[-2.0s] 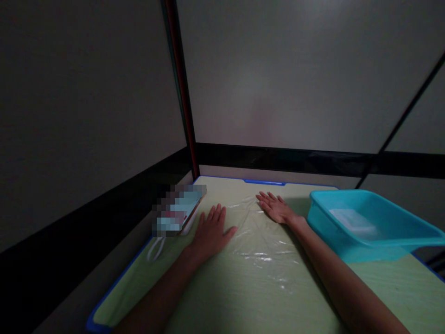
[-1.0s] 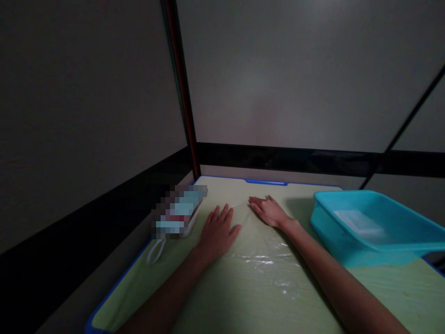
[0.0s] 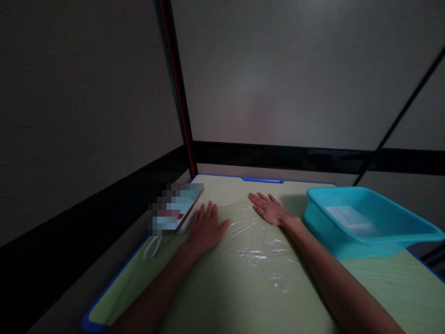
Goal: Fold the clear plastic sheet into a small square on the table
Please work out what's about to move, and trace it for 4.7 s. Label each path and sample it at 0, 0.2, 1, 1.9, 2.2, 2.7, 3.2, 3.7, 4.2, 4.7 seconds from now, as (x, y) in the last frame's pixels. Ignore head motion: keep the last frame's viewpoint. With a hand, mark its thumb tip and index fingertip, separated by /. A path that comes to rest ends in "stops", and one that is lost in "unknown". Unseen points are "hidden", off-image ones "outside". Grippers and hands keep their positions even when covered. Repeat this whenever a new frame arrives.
left hand: (229, 222)/(215, 207) (241, 213)/(234, 199) (223, 208)/(221, 201) (219, 200)/(215, 199) (214, 206)/(212, 198) (215, 204)/(211, 196) (213, 206)/(212, 202) (223, 204)/(228, 198) (243, 212)/(241, 201) (243, 214)/(234, 199)

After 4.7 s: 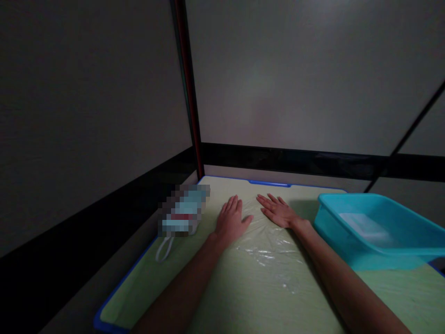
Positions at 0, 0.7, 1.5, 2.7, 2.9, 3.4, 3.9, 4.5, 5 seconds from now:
right hand: (261, 210)/(256, 198) (260, 211)/(258, 197) (265, 225)/(269, 209) unknown

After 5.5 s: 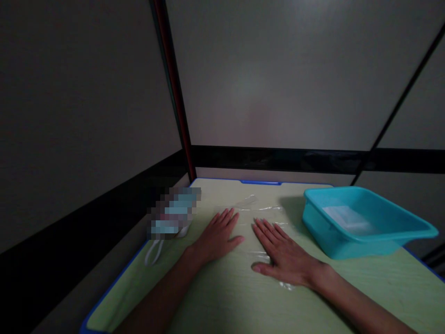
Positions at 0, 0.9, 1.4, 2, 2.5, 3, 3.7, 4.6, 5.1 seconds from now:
left hand: (243, 239)/(239, 216) (240, 232)/(230, 204) (251, 242)/(242, 214) unknown
right hand: (257, 270)/(253, 227) (258, 257)/(256, 220) (258, 257)/(256, 221) (265, 243)/(263, 212) (251, 210)/(249, 199) (251, 210)/(249, 199) unknown

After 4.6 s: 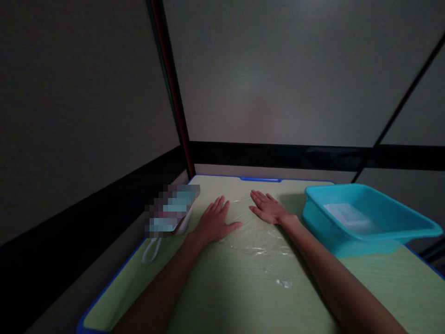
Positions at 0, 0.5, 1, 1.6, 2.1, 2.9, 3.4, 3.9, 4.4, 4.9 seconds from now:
left hand: (240, 224)/(229, 202) (235, 210)/(229, 196) (237, 218)/(235, 205) (238, 220)/(232, 204) unknown
right hand: (249, 207)/(250, 194) (253, 193)/(251, 187) (247, 203)/(247, 195) (247, 202)/(247, 193) (250, 198)/(249, 191) (262, 217)/(267, 203) unknown

